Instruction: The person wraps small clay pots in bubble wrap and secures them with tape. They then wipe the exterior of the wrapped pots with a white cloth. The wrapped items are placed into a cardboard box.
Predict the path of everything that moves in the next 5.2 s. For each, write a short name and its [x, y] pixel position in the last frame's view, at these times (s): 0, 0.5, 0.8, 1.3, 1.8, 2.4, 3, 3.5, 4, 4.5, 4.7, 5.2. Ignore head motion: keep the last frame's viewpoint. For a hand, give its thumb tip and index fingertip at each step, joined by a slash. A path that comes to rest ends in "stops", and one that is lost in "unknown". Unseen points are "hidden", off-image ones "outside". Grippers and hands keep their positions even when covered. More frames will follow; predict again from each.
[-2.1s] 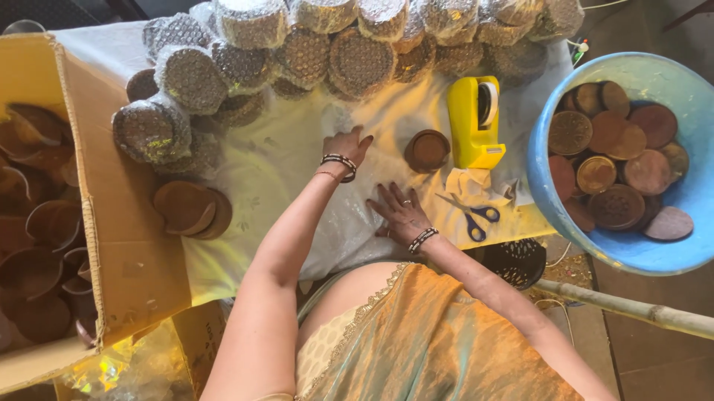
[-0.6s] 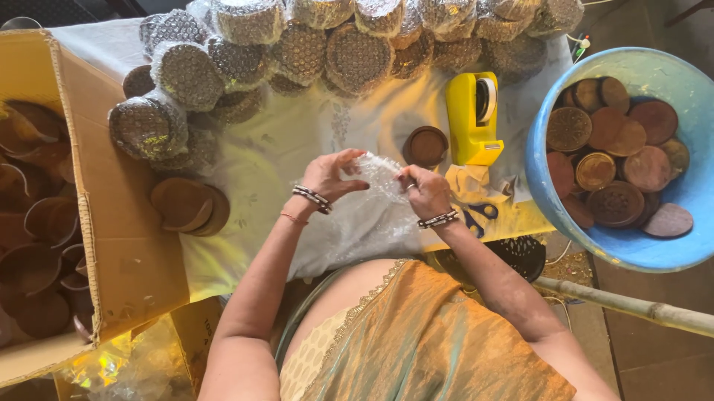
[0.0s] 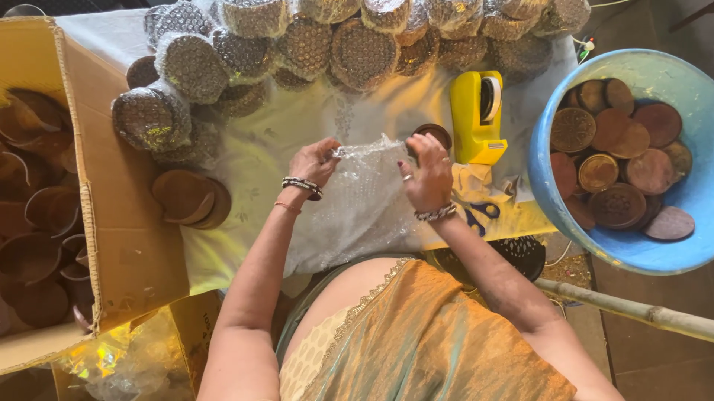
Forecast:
clear bubble wrap sheet: [366, 184] [368, 196] [366, 205] [348, 186] [359, 155] [358, 182] [354, 181] [360, 176] stops
left hand: [338, 152]/[335, 146] [371, 180]/[365, 176] [372, 174]/[365, 169] [322, 153]/[306, 124] [365, 211]/[367, 190] [325, 216]/[327, 218] [358, 226]/[350, 223] [363, 190]/[366, 183] [364, 188]/[361, 163] [364, 193]/[363, 167] [363, 192]/[365, 169] [370, 210]/[367, 180]
right hand: [400, 157]/[410, 137] [377, 181]/[371, 164] [385, 170]/[389, 171] [365, 202]/[357, 182] [394, 159]/[401, 155] [410, 161]/[408, 151] [378, 186]/[363, 176] [374, 210]/[367, 182] [374, 212]/[366, 183] [372, 212]/[367, 185] [370, 212]/[365, 183] [406, 159]/[410, 138]

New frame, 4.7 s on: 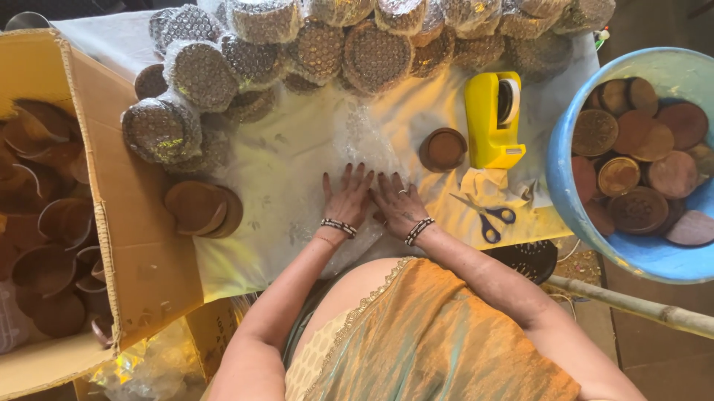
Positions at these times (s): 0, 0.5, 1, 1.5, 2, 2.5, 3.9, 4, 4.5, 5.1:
clear bubble wrap sheet: [364, 173] [364, 173] [364, 173] [364, 173] [364, 173] [354, 190] [368, 180] [368, 182] [373, 172] [371, 182]
small round brown clay pot: [443, 149] [438, 148] [420, 152] [368, 172] [375, 177] [381, 187] [374, 186] stops
left hand: [369, 197]/[371, 173] [376, 215]/[373, 185] [377, 216]/[370, 189] [379, 213]/[378, 192] [360, 193]/[353, 172] [361, 195]/[361, 178] [376, 244]/[383, 240] [375, 237]/[386, 236] [379, 194]/[385, 190] [373, 237]/[378, 230]
right hand: [376, 218]/[371, 188] [413, 164]/[417, 142] [408, 173]/[423, 127] [365, 194]/[367, 146] [380, 195]/[368, 151] [382, 190]/[389, 158] [369, 210]/[365, 182] [373, 204]/[370, 184] [376, 214]/[381, 186] [371, 212]/[370, 167]

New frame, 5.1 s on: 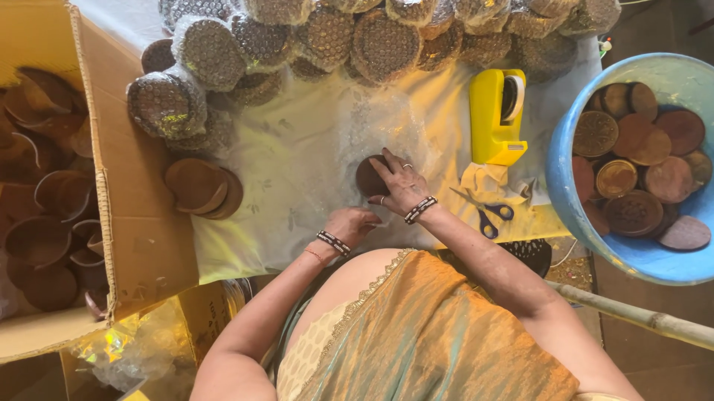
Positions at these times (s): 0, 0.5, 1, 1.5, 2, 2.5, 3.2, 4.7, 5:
clear bubble wrap sheet: [374, 173] [372, 173] [371, 171] [369, 152] [378, 145] [365, 150] [364, 155] [381, 149] [386, 159]
small round brown clay pot: [377, 176] [374, 168] [375, 163] [373, 163] [374, 160] [374, 163] [375, 164] stops
left hand: [373, 227]/[379, 220] [372, 224]/[380, 223] [376, 229]/[381, 228] [382, 167]/[387, 165] [380, 146]/[379, 141] [305, 119]/[306, 134] [302, 145]/[298, 149] [387, 117]/[382, 113] [377, 147]/[371, 145]
right hand: [373, 202]/[374, 156] [373, 194]/[366, 150] [375, 189]/[366, 146] [379, 175]/[371, 142] [384, 183]/[377, 167] [383, 188]/[374, 167] [373, 191]/[372, 161] [367, 188]/[374, 160] [370, 186]/[373, 164]

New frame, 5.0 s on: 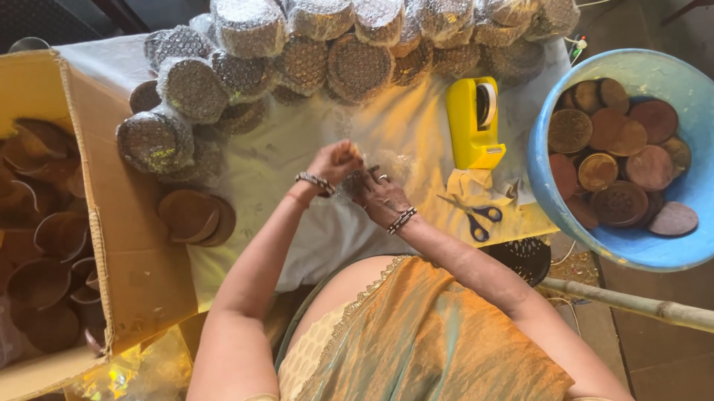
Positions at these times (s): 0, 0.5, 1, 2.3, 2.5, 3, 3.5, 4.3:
clear bubble wrap sheet: [368, 170] [365, 175] [358, 178] [372, 179] [370, 179] [344, 173] [343, 179] [358, 169]
left hand: [360, 160]/[354, 159] [359, 203]/[363, 196] [355, 204]/[363, 196] [367, 200]/[369, 184] [367, 200]/[369, 186] [364, 201]/[370, 188] [316, 193]/[298, 196] [364, 191]/[367, 176]
right hand: [357, 198]/[358, 177] [365, 197]/[371, 180] [380, 200]/[362, 181] [421, 168]/[427, 164] [420, 166]/[420, 166] [364, 170]/[356, 165] [375, 182]/[358, 174] [376, 177]/[378, 161]

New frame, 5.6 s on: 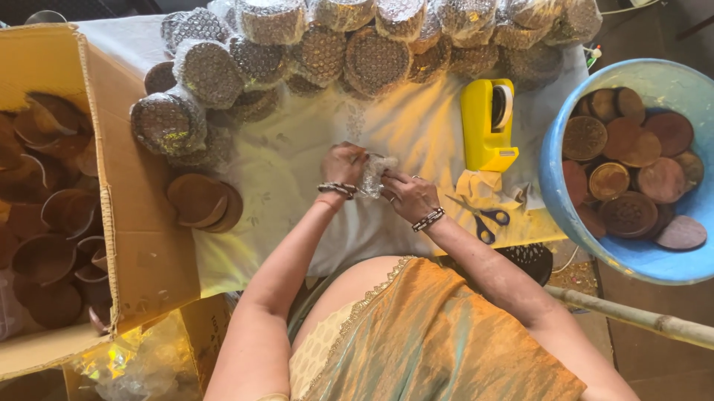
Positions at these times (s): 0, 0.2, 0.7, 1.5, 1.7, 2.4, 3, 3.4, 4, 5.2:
clear bubble wrap sheet: [375, 175] [378, 172] [376, 174] [380, 170] [382, 168] [377, 169] [383, 166] [409, 171] stops
small round brown clay pot: [369, 175] [371, 173] [367, 173] [375, 172] [379, 170] [376, 169] [382, 170] [407, 174] stops
left hand: [368, 157]/[364, 154] [373, 168]/[373, 161] [378, 183]/[374, 166] [375, 191]/[373, 167] [373, 183]/[376, 170] [373, 177]/[376, 152] [380, 166]/[367, 147] [403, 172]/[394, 154] [404, 180]/[407, 170] [410, 177]/[406, 171]
right hand: [382, 191]/[382, 181] [384, 189]/[383, 178] [406, 199]/[412, 188] [381, 187]/[394, 144] [382, 189]/[388, 153] [378, 185]/[386, 156] [381, 181]/[392, 154] [410, 183]/[418, 157] [422, 172]/[415, 162] [416, 168]/[415, 155]

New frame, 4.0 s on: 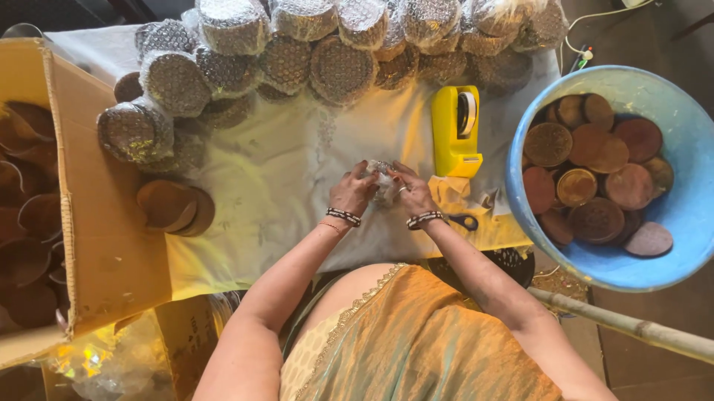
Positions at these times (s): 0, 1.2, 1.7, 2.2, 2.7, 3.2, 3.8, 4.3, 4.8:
left hand: [375, 188]/[377, 178] [381, 185]/[377, 178] [382, 197]/[376, 173] [384, 192]/[377, 187] [385, 202]/[377, 193] [387, 189]/[374, 175] [392, 198]/[383, 191] [389, 194]/[390, 173] [385, 188]/[384, 182]
right hand: [395, 179]/[388, 169] [388, 176]/[389, 162] [384, 172]/[381, 154] [384, 180]/[383, 163] [385, 185]/[392, 170] [406, 167]/[399, 162] [397, 188]/[401, 170] [394, 180]/[400, 166] [469, 162]/[477, 147]

